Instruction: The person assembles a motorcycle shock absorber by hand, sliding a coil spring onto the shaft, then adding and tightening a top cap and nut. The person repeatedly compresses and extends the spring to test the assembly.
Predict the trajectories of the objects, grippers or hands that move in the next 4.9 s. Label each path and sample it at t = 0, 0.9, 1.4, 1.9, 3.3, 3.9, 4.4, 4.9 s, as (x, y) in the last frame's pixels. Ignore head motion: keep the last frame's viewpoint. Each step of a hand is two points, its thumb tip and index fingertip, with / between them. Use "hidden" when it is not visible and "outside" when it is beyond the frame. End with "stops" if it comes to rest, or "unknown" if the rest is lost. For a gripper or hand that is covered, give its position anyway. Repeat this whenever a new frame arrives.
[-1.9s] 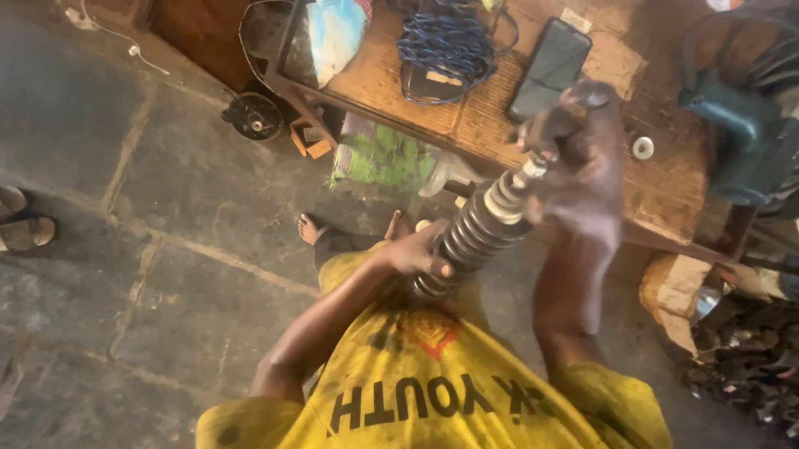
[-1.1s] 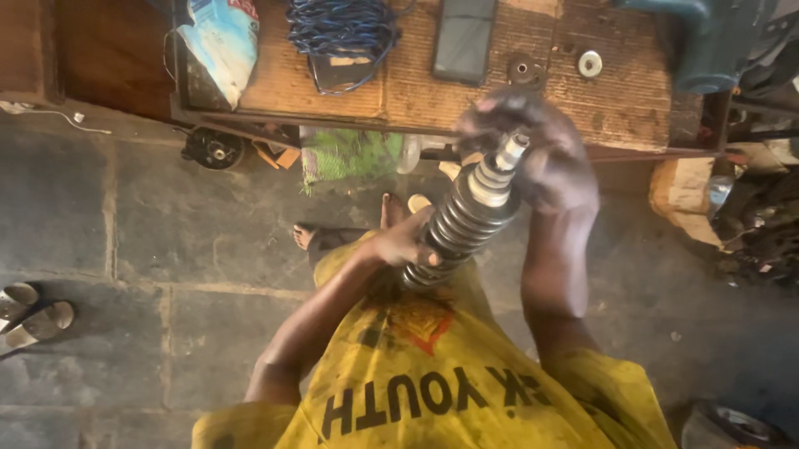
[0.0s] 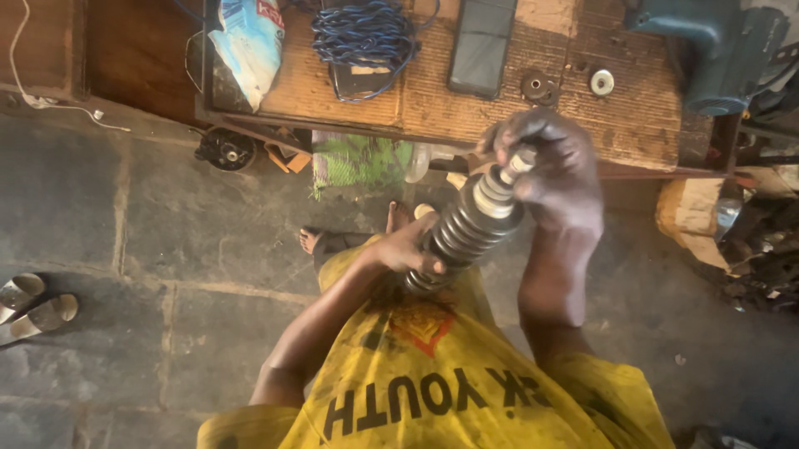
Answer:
shock absorber with black coil spring: (463, 232) (458, 229) (462, 232) (467, 236) (468, 192) (464, 200) stops
small metal sleeve nut: (519, 162) (506, 159) (512, 167) (509, 181) (461, 135) (486, 124) (465, 139) (469, 134)
cream stepped spring cap: (496, 193) (486, 188) (494, 195) (499, 202) (493, 133) (488, 143) stops
left hand: (440, 268)/(455, 222) (433, 267)/(460, 223) (438, 271)/(464, 224) (439, 275)/(465, 228) (455, 237)/(467, 193) (449, 245)/(472, 211) (448, 245)/(471, 215) (453, 243)/(478, 210)
right hand: (516, 183)/(505, 152) (522, 121)/(527, 63) (533, 139)/(523, 82) (541, 151)/(529, 83) (474, 146)/(462, 122) (500, 135)/(489, 111) (473, 145)/(463, 99) (467, 142)/(465, 126)

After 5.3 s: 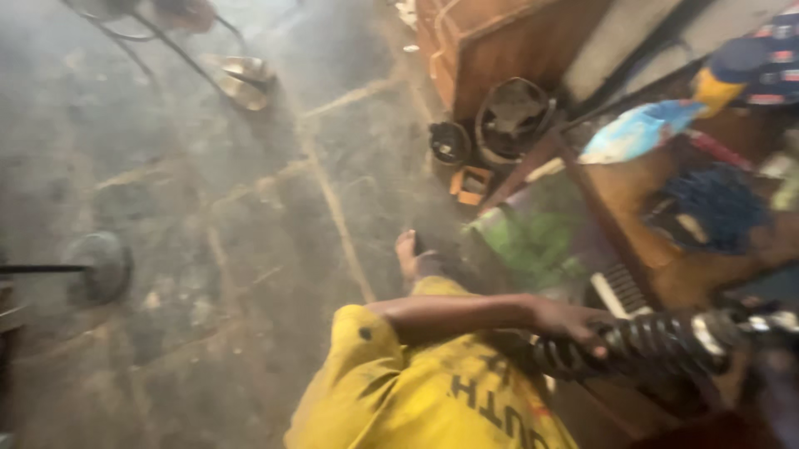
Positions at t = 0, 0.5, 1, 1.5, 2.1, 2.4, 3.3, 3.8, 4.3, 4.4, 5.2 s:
shock absorber with black coil spring: (634, 345) (614, 327) (631, 345) (633, 348) (631, 345) (623, 344) (617, 346) (616, 343) (647, 354) (629, 343) (615, 347)
small metal sleeve nut: (774, 323) (740, 294) (782, 329) (783, 333) (783, 333) (778, 332) (757, 330) (758, 327) hidden hidden hidden
cream stepped spring cap: (713, 333) (684, 308) (718, 335) (719, 339) (716, 340) (703, 336) (694, 337) (692, 333) (731, 346) (703, 332) (694, 343)
left hand: (602, 356)/(628, 337) (581, 344)/(601, 327) (597, 353)/(623, 352) (597, 356)/(617, 358) (598, 358)/(618, 349) (590, 355)/(597, 363) (582, 359)/(602, 361) (582, 357)/(598, 364) (606, 365)/(634, 341) (599, 360)/(627, 340) (583, 358)/(599, 360)
right hand: (735, 337)/(758, 311) (729, 308)/(745, 294) (761, 326)/(756, 291) (761, 329)/(760, 298) (771, 337)/(772, 309) (780, 341)/(781, 319) (754, 330)/(774, 307) (775, 337)/outside (758, 321)/(779, 289) (765, 321)/(786, 291) (712, 366)/(736, 375)

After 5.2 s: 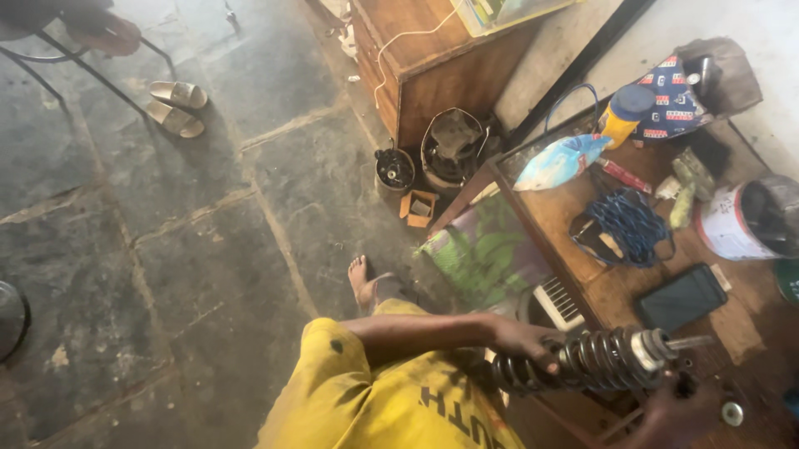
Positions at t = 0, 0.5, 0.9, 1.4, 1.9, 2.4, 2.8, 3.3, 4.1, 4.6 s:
shock absorber with black coil spring: (582, 360) (572, 366) (547, 361) (538, 377) (555, 389) (547, 374) (527, 351) (537, 355) (548, 363) (559, 378)
small metal sleeve nut: hidden hidden (715, 412) (714, 406) (714, 406) (714, 406) (714, 406) (733, 417) (756, 423) (720, 384)
cream stepped spring cap: (650, 349) (637, 356) (600, 353) (650, 382) (713, 402) (761, 420) (754, 435) (746, 433) stops
left hand: (553, 374)/(569, 375) (541, 377)/(555, 343) (525, 373)/(559, 361) (512, 388)/(537, 366) (529, 395)/(554, 399) (520, 384)/(554, 385) (507, 360)/(541, 349) (521, 362)/(556, 345) (526, 371)/(558, 362) (525, 385)/(548, 388)
right hand: (672, 372)/(694, 378) (734, 422)/(755, 429) (727, 415)/(746, 410) (646, 405)/(658, 365) (709, 425)/(718, 388) (751, 410)/(751, 411) (739, 427)/(778, 429) (732, 415)/(740, 411) (779, 442)/(764, 411) (732, 394)/(743, 377)

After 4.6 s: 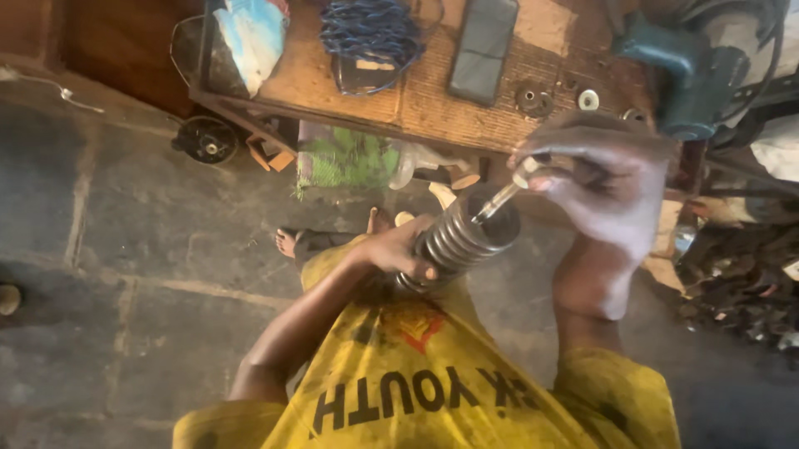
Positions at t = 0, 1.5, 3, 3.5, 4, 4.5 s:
shock absorber with black coil spring: (457, 239) (461, 240) (475, 227) (485, 222) (473, 237) (469, 240)
small metal sleeve nut: (528, 171) (528, 173) (546, 156) (551, 151) (558, 180) (554, 188)
left hand: (430, 281)/(460, 250) (437, 277)/(467, 252) (458, 262)/(472, 244) (470, 252)/(476, 248) (449, 265)/(471, 217) (441, 273)/(469, 217)
right hand: (540, 175)/(539, 148) (528, 175)/(531, 105) (565, 154)/(561, 100) (584, 155)/(583, 106) (564, 196)/(567, 135) (534, 211)/(539, 157)

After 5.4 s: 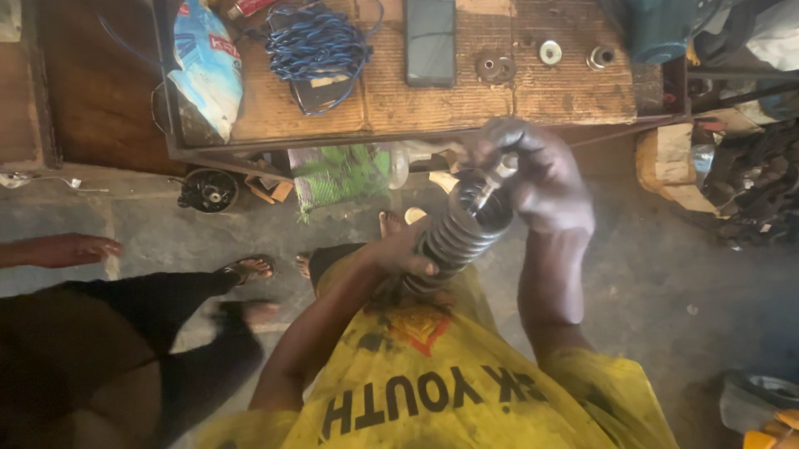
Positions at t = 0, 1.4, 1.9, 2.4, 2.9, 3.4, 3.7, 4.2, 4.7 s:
small metal sleeve nut: (503, 167) (493, 174) (493, 175) (489, 171) (487, 170) (480, 172) stops
left hand: (432, 270)/(448, 219) (431, 277)/(461, 220) (432, 279)/(465, 233) (433, 277)/(466, 230) (434, 273)/(463, 222) (430, 272)/(454, 213) (429, 272)/(455, 218) stops
right hand: (501, 194)/(485, 153) (527, 176)/(488, 159) (521, 180)/(490, 164) (528, 169)/(496, 149) (522, 172)/(499, 148) (500, 177)/(467, 160) (476, 189)/(473, 168) (469, 200)/(468, 160) (487, 178)/(478, 151)

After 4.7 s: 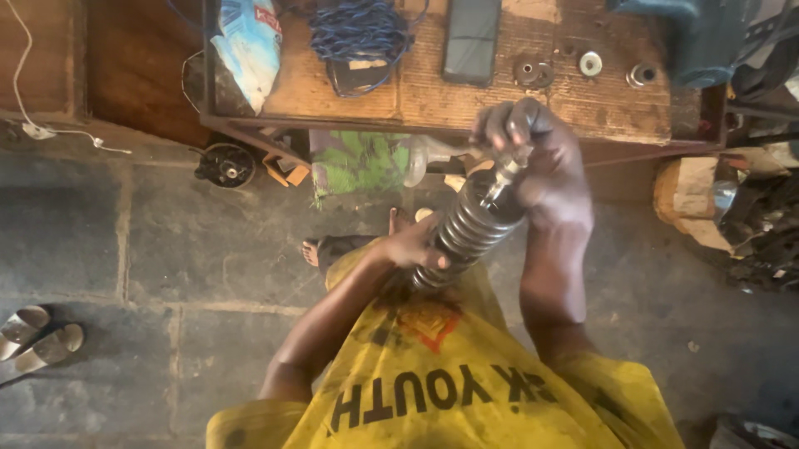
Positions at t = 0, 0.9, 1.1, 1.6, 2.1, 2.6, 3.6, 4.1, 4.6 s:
shock absorber with black coil spring: (469, 229) (463, 225) (457, 226) (459, 235) (445, 224) (418, 200) (412, 189) (426, 192) (433, 190)
small metal sleeve nut: (512, 166) (497, 160) (488, 161) (490, 167) (446, 159) (349, 186) (358, 160) (373, 164) (392, 137)
left hand: (450, 270)/(474, 218) (441, 262)/(468, 214) (437, 262)/(465, 219) (442, 266)/(455, 215) (426, 261)/(450, 209) (412, 236)/(427, 191) (406, 230)/(418, 185) (418, 225)/(437, 194) (426, 221)/(434, 164)
right hand: (522, 177)/(516, 149) (533, 172)/(497, 137) (503, 168)/(489, 157) (484, 199)/(469, 167) (459, 201)/(441, 161) (359, 180)/(332, 164) (357, 143)/(351, 138) (368, 158)/(370, 144) (408, 145)/(401, 136)

